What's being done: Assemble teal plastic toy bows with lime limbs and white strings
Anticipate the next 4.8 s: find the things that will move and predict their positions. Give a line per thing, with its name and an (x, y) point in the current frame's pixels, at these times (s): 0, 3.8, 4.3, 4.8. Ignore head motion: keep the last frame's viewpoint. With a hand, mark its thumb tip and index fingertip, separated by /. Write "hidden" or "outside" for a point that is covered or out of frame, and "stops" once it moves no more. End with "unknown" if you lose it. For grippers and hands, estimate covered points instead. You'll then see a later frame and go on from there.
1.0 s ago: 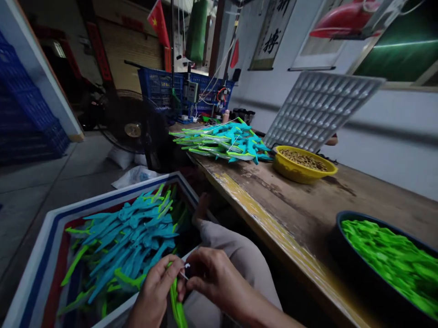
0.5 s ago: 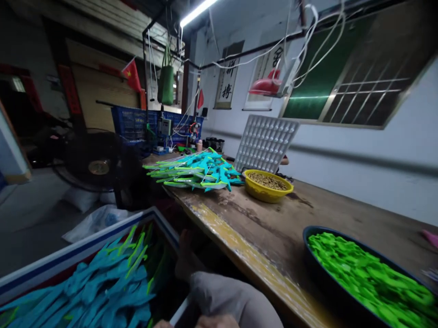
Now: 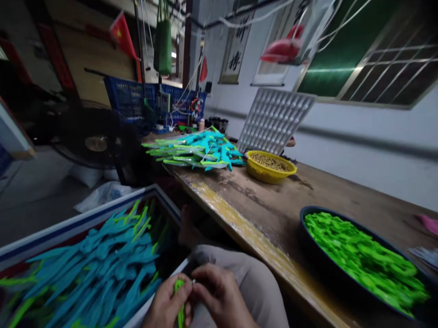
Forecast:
teal toy bow with lime limbs: (180, 305) (232, 176) stops
teal toy bow with lime limbs: hidden hidden outside (213, 240)
white bow string: (193, 282) (211, 168) stops

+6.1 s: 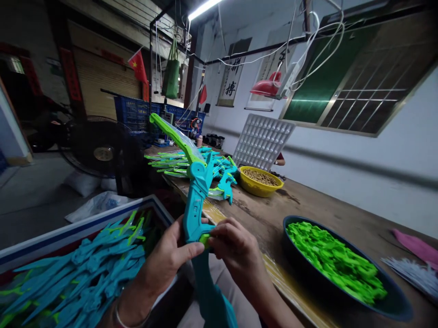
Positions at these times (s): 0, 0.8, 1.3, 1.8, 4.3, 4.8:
teal toy bow with lime limbs: (197, 235) (208, 239) (200, 237) (192, 235) (211, 327) (185, 299)
small lime plastic clip: (205, 241) (224, 248) hidden hidden hidden hidden
small lime plastic clip: hidden hidden hidden (291, 226) hidden (194, 307)
left hand: (206, 241)/(206, 219) (211, 256)/(204, 228) unknown
right hand: (210, 238)/(210, 243) (227, 253)/(222, 239) (301, 232)/(304, 233) (286, 225)/(283, 225) outside/(215, 324) (202, 313)/(197, 306)

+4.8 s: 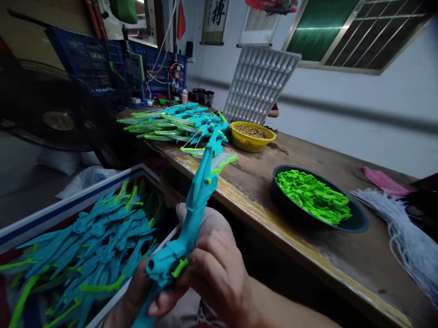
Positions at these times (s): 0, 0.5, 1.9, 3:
teal toy bow with lime limbs: (170, 261) (172, 261) (188, 273) (171, 297)
small lime plastic clip: (180, 267) (179, 269) hidden (173, 296)
right hand: (189, 272)/(185, 264) (190, 274)/(183, 262) (198, 275)/(193, 269) (170, 297)/(166, 291)

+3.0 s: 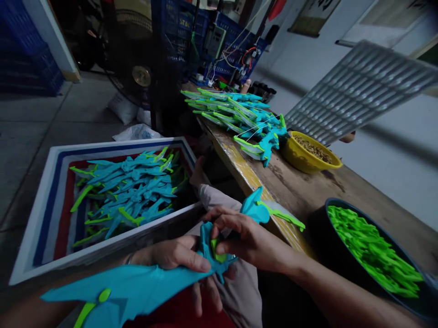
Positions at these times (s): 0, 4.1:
teal toy bow with lime limbs: (214, 251) (261, 264)
left hand: (210, 269)/(233, 269) (256, 301)/(271, 305)
right hand: (214, 249)/(212, 244) (267, 294)/(246, 278)

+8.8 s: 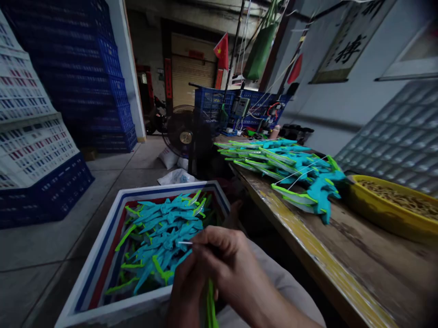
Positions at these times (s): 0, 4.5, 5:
teal toy bow with lime limbs: (211, 308) hidden (212, 297)
white bow string: (186, 243) hidden outside

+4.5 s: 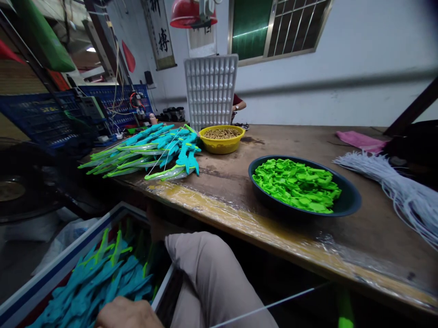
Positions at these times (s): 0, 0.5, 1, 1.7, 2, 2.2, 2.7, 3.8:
white bow string: hidden (234, 325) outside outside outside outside outside outside

